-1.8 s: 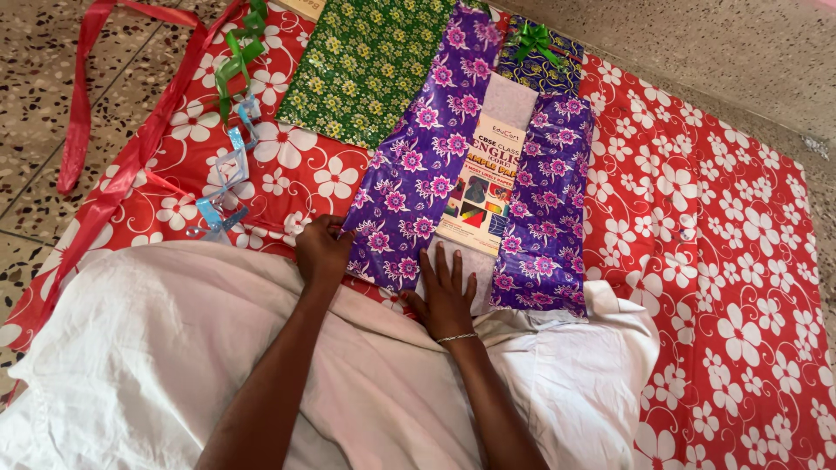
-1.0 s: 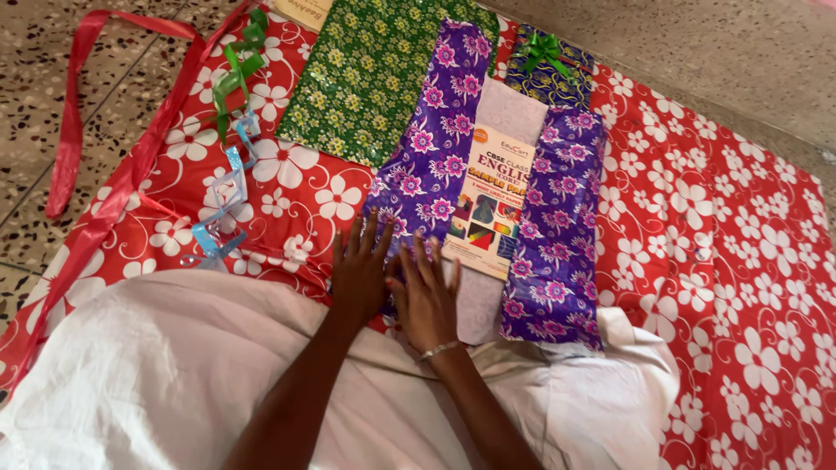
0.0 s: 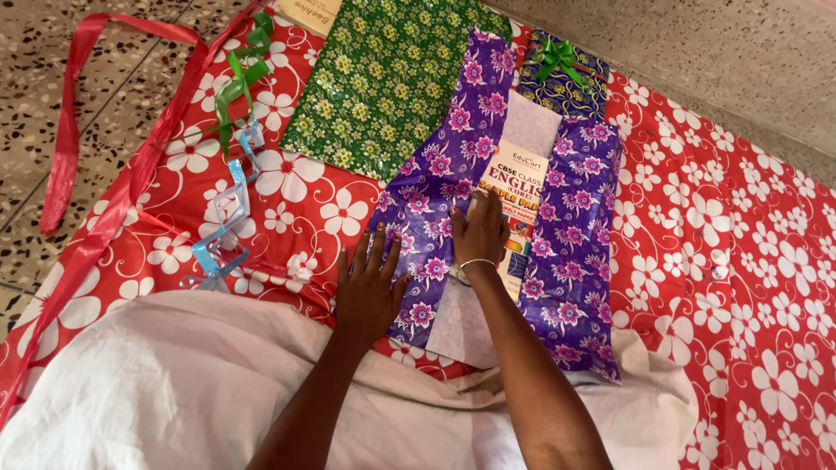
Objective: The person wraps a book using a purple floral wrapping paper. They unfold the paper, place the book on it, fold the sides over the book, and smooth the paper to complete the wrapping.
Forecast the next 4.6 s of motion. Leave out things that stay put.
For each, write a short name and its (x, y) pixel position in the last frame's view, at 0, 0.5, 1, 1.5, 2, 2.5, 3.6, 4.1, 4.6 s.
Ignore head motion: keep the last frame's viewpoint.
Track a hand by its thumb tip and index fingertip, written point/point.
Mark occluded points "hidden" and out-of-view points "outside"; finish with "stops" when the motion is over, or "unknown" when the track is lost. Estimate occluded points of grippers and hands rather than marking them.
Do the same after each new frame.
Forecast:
purple floral wrapping paper: (444, 202) (436, 200) (443, 202) (439, 198) (436, 196) (440, 199) (441, 195) (441, 181) (446, 178)
left hand: (406, 275)/(394, 237) (405, 208)/(381, 168) (408, 209)/(380, 167) (411, 213)/(389, 169) (411, 214)/(394, 173) (410, 203)/(392, 173) (430, 165)/(409, 118) (432, 172)/(410, 122) (434, 170)/(418, 127)
right hand: (453, 212)/(475, 192) (455, 207)/(489, 186) (492, 155)/(463, 165) (447, 144)/(421, 161) (469, 126)/(436, 132) (489, 155)/(444, 159) (476, 168)/(495, 145) (476, 112)/(475, 119) (535, 55)/(517, 84)

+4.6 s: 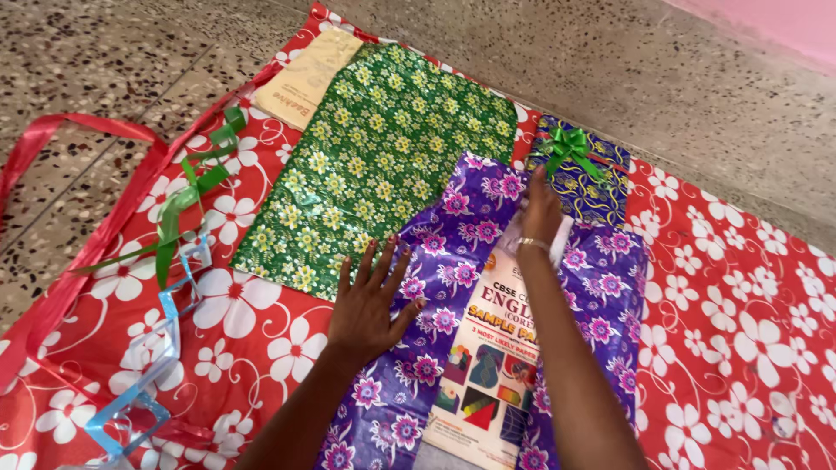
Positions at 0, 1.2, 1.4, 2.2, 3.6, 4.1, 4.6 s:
purple floral wrapping paper: (438, 300) (424, 337) (426, 325) (429, 317) (406, 348) (414, 343) (421, 344)
left hand: (421, 300)/(404, 247) (418, 311)/(400, 259) (425, 306)/(404, 252) (430, 309)/(405, 251) (362, 355)/(358, 308) (360, 386)/(361, 333) (411, 321)/(402, 278)
right hand: (544, 160)/(524, 186) (391, 260)/(398, 224) (403, 234)/(407, 203) (410, 224)/(429, 189) (449, 304)/(478, 273) (445, 303)/(477, 271) (438, 312)/(457, 272)

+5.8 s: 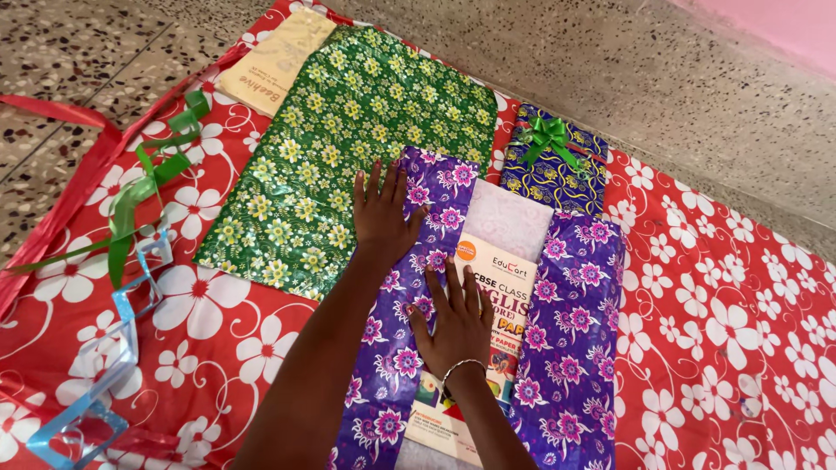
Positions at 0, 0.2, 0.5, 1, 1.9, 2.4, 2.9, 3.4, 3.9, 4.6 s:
purple floral wrapping paper: (405, 307) (399, 304) (401, 302) (397, 305) (385, 331) (394, 335) (390, 330) (384, 341) (406, 360) (420, 356)
left hand: (424, 206)/(400, 170) (424, 194)/(399, 157) (420, 174)/(401, 141) (423, 188)/(408, 153) (363, 301)/(351, 250) (377, 297)/(373, 253) (379, 281)/(373, 240) (348, 360)/(336, 312) (333, 424)/(326, 376) (325, 454)/(309, 430)
right hand: (412, 308)/(430, 265) (412, 306)/(430, 264) (410, 305)/(430, 262) (411, 306)/(430, 263) (410, 311)/(431, 271) (393, 362)/(422, 316) (392, 361)/(427, 311) (394, 371)/(425, 320) outside/(382, 447) outside/(398, 466)

